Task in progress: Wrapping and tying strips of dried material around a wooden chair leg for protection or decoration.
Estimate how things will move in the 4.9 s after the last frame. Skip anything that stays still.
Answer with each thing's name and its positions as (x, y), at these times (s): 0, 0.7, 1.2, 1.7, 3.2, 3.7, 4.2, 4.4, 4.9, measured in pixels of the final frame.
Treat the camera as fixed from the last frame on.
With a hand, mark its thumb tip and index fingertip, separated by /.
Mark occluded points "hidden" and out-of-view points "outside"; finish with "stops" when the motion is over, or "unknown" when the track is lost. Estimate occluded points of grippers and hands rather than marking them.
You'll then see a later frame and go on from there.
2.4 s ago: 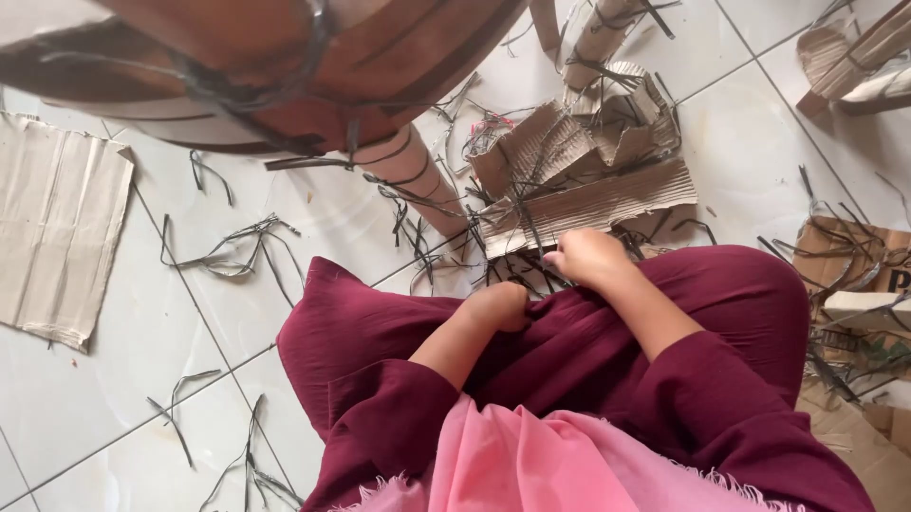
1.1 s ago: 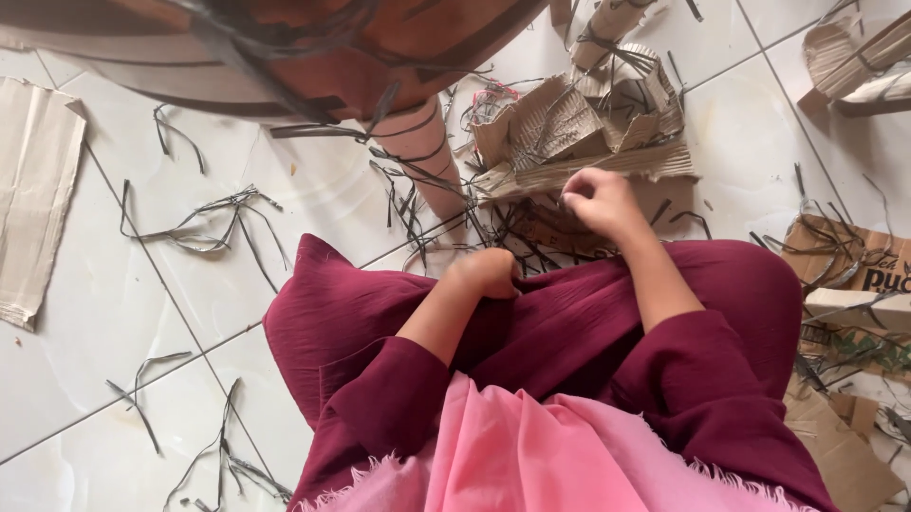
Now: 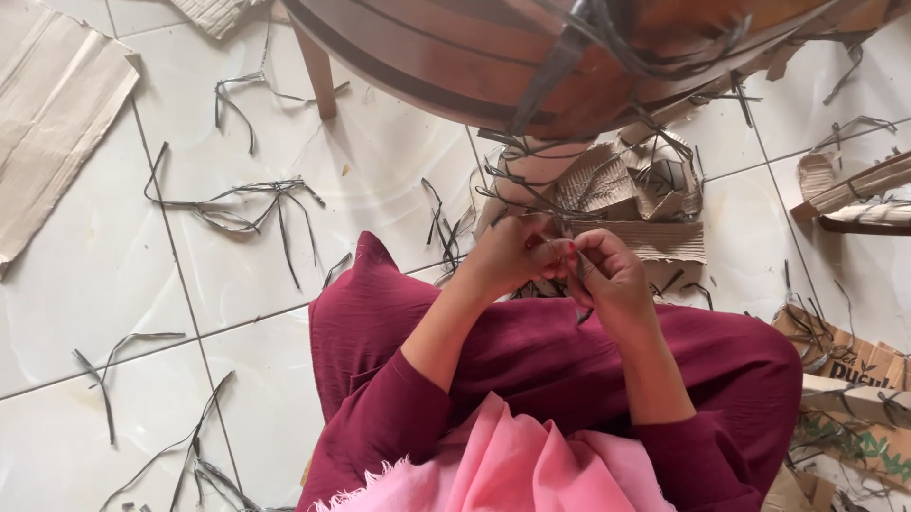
dark raffia strip: (569, 263) (530, 247) (564, 205) (532, 204) (528, 223) (516, 210) (505, 219) (502, 220) (502, 209)
left hand: (567, 246)/(565, 248) (473, 226)/(471, 238) (474, 179)/(491, 145) (480, 202)/(490, 193) (496, 233)/(504, 232) (492, 209)/(491, 198) (482, 232)/(487, 252) (477, 205)/(483, 229) (472, 185)/(486, 201)
right hand: (574, 250)/(574, 251) (582, 269)/(577, 261) (593, 217)/(591, 206) (539, 195)/(537, 203) (515, 238)/(510, 244) (504, 238)/(501, 234) (495, 243)/(496, 237) (515, 237)/(508, 235) (519, 240)/(510, 240)

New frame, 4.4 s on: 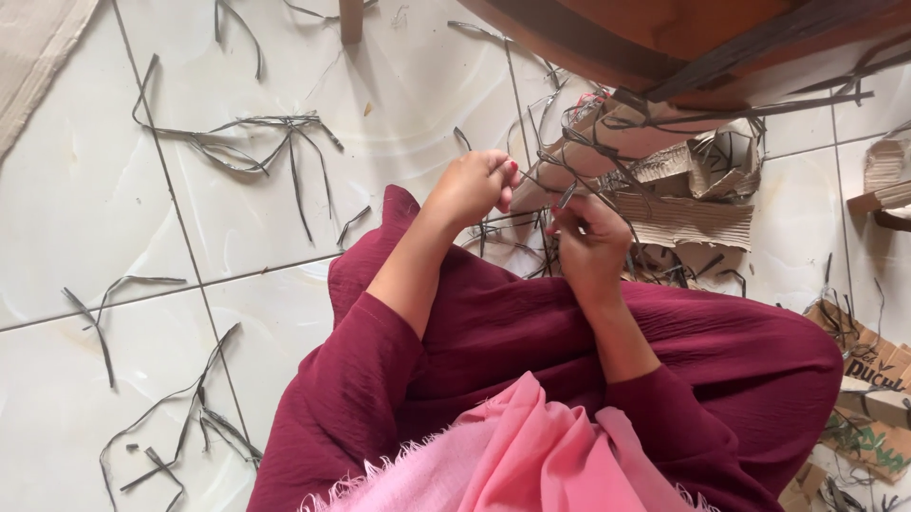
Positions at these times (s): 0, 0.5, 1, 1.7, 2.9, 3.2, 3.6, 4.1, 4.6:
dark raffia strip: (541, 185) (542, 172) (557, 172) (580, 154) (576, 166) (572, 163) (568, 151) (563, 151) (560, 153)
small metal thread snips: (567, 198) (557, 196) (570, 198) (597, 183) stops
left hand: (513, 164)/(516, 192) (510, 140)/(522, 160) (526, 136)/(532, 153) (549, 130)/(554, 134) (568, 176)/(572, 178) (566, 174)/(567, 167) (559, 145)/(561, 143) (552, 187)/(567, 125) (552, 172)/(538, 121)
right hand: (554, 206)/(548, 203) (557, 209)/(548, 209) (562, 196)/(553, 200) (580, 185)/(579, 184) (569, 181)/(580, 176) (571, 177)/(577, 168) (568, 176)/(566, 175) (569, 169)/(565, 166) (570, 172)/(571, 171)

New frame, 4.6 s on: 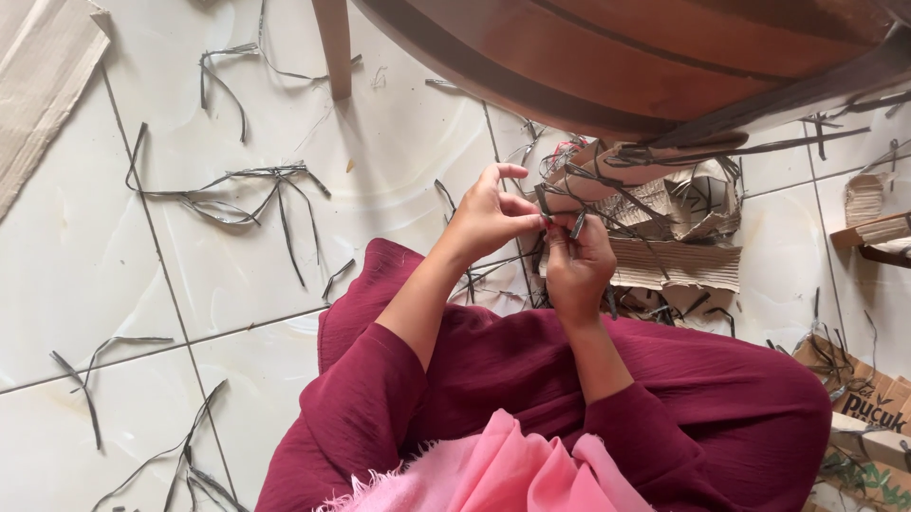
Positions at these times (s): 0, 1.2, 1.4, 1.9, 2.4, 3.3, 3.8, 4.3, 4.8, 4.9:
dark raffia strip: hidden (586, 272) (577, 274) (620, 271) (614, 271) (544, 273) (534, 236) (570, 258) (606, 242) (607, 243)
left hand: (537, 222)/(523, 177) (545, 329)/(536, 304) (549, 369)/(542, 339) (530, 325)/(525, 307) (538, 315)/(538, 296) (554, 331)/(550, 323) (553, 238)/(541, 256) (566, 233)/(574, 240) (591, 276)/(591, 270) (590, 283)/(586, 277)
right hand: (553, 222)/(554, 221) (610, 305)/(612, 297) (581, 296)/(587, 295) (628, 269)/(627, 272) (619, 301)/(619, 310) (548, 251)/(576, 225) (551, 243)/(568, 217) (586, 279)/(589, 283) (594, 245)/(606, 221) (596, 237)/(603, 218)

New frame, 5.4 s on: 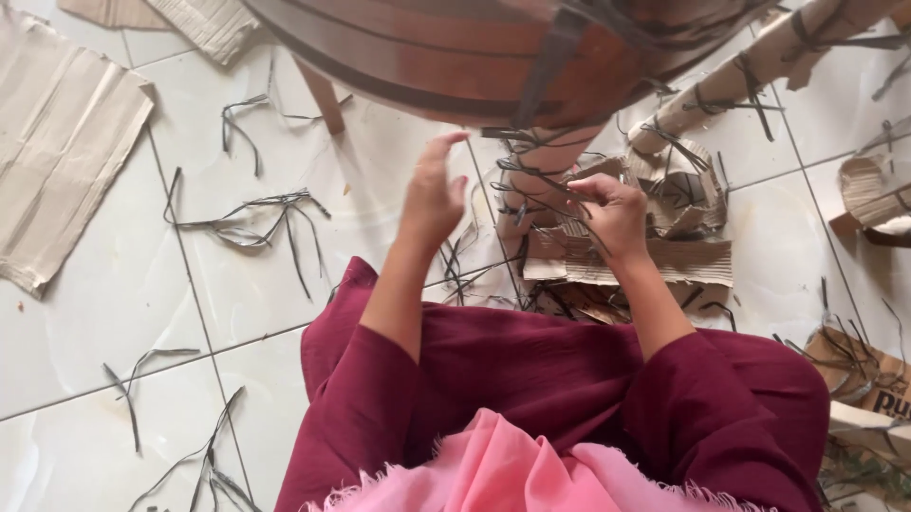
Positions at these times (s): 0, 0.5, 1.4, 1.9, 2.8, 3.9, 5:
dark raffia strip: (558, 192) (535, 212) (521, 254) (530, 248) (524, 246) (524, 240) (520, 231)
small metal thread snips: hidden hidden (535, 249) (538, 250) (547, 228) stops
left hand: (460, 184)/(464, 134) (506, 204)/(505, 199) (512, 247)/(512, 243) (531, 238)/(525, 232) (520, 244)/(518, 238) (514, 246)/(515, 250) (492, 202)/(506, 217)
right hand: (566, 197)/(566, 191) (550, 208)/(539, 208) (538, 266)/(533, 263) (526, 265)/(523, 267) (533, 239)/(541, 233) (527, 232)/(522, 239) (523, 253)/(525, 251)

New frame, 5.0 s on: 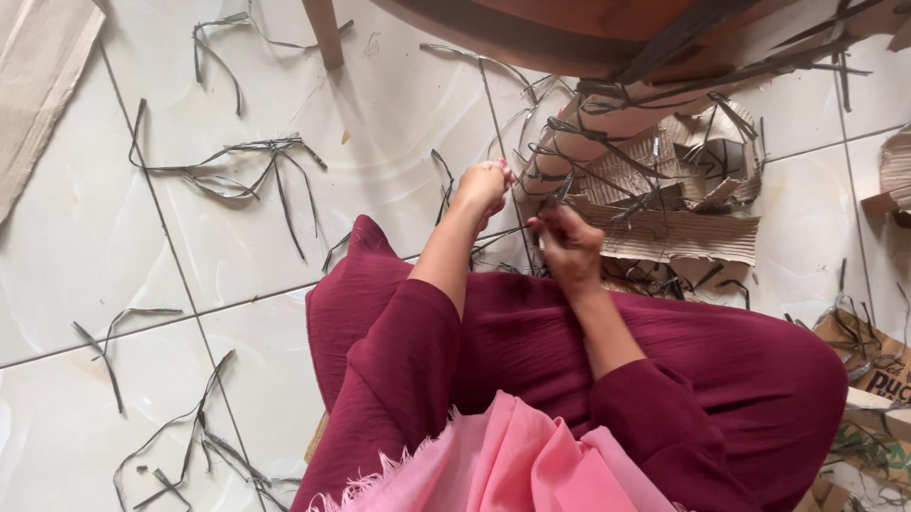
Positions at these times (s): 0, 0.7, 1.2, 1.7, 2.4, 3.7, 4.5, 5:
dark raffia strip: (530, 196) (537, 192) (533, 187) (527, 198) (526, 184) (531, 187) (536, 188) (546, 185)
left hand: (499, 160)/(513, 179) (522, 184)/(521, 189) (519, 188)/(521, 181) (518, 195)/(518, 183) (522, 191)/(515, 186) (512, 189)/(524, 184) (522, 193)/(521, 189) (519, 182)/(521, 184)
right hand: (533, 220)/(536, 219) (545, 200)/(548, 200) (531, 195)/(535, 199) (512, 209)/(517, 211) (522, 189)/(524, 192) (529, 189)/(546, 198) (527, 192)/(539, 191) (543, 196)/(556, 190)

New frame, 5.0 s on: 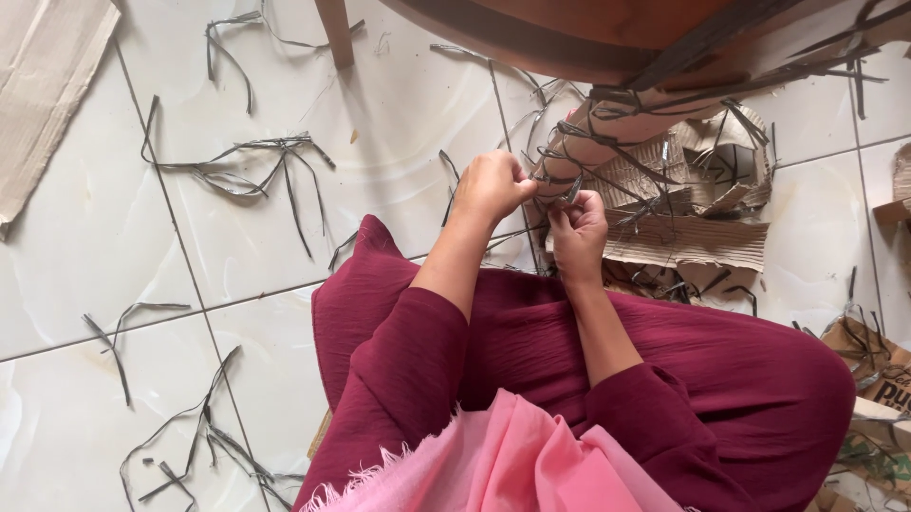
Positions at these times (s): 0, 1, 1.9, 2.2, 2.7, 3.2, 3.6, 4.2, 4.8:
wooden chair with cardboard wrapping: (641, 43) (631, 21) outside outside outside outside outside outside outside
left hand: (523, 190)/(525, 192) (596, 175)/(566, 142) (388, 162)/(356, 141) (360, 158)/(319, 142) (362, 153)/(326, 163) (328, 147)/(291, 152) (344, 145)/(311, 145) (326, 128)/(281, 138) (483, 165)/(377, 111)
right hand: (547, 204)/(559, 199) (518, 201)/(523, 176) (365, 201)/(369, 171) (348, 205)/(352, 174) (620, 101)/(591, 87) (777, 39)/outside (692, 93)/(671, 41) (738, 150)/(625, 80) (774, 105)/(706, 80)

